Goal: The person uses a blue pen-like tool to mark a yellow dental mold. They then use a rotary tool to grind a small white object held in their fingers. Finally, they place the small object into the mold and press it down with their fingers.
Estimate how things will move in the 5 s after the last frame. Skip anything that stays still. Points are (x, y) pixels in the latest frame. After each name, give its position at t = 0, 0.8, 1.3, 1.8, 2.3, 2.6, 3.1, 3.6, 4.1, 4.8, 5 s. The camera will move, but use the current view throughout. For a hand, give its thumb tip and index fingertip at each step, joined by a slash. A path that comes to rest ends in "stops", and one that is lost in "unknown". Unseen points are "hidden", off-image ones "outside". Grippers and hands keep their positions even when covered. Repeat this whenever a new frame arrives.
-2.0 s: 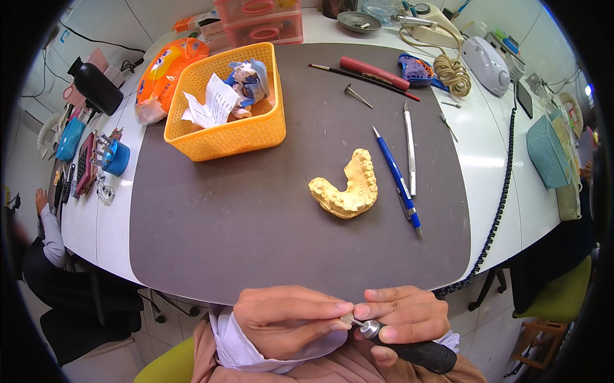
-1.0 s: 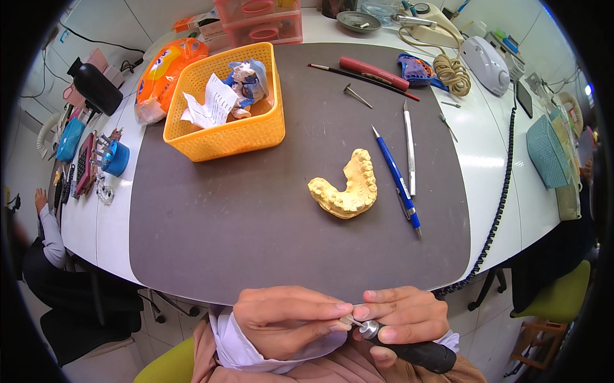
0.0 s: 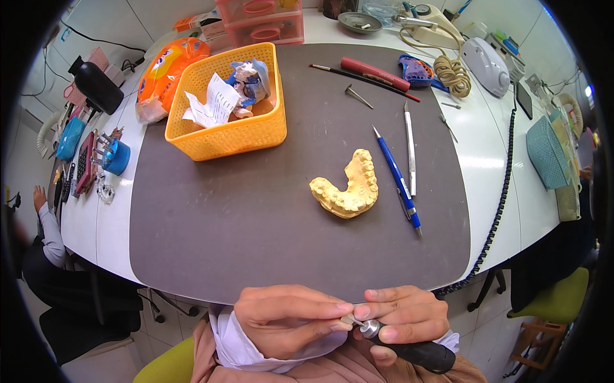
black rotary handpiece: (409, 349) (409, 349) (412, 348) (413, 347) (413, 346) (415, 345) (425, 337) (425, 338) (416, 343) (412, 347) (412, 348)

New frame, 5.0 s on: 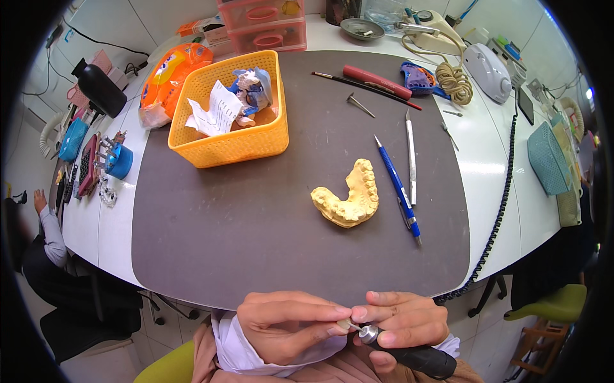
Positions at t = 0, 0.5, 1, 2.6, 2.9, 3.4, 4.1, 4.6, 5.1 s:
black rotary handpiece: (409, 354) (408, 354) (408, 356) (409, 354) (409, 354) (409, 352) (421, 346) (417, 349) (414, 349)
right hand: (365, 357)/(377, 338) (370, 361)/(387, 343) (370, 360)/(385, 341) (365, 358)/(378, 339) (366, 359)/(380, 338) (367, 356)/(381, 335) (381, 356)/(395, 329) (365, 360)/(382, 334) (360, 358)/(377, 336)

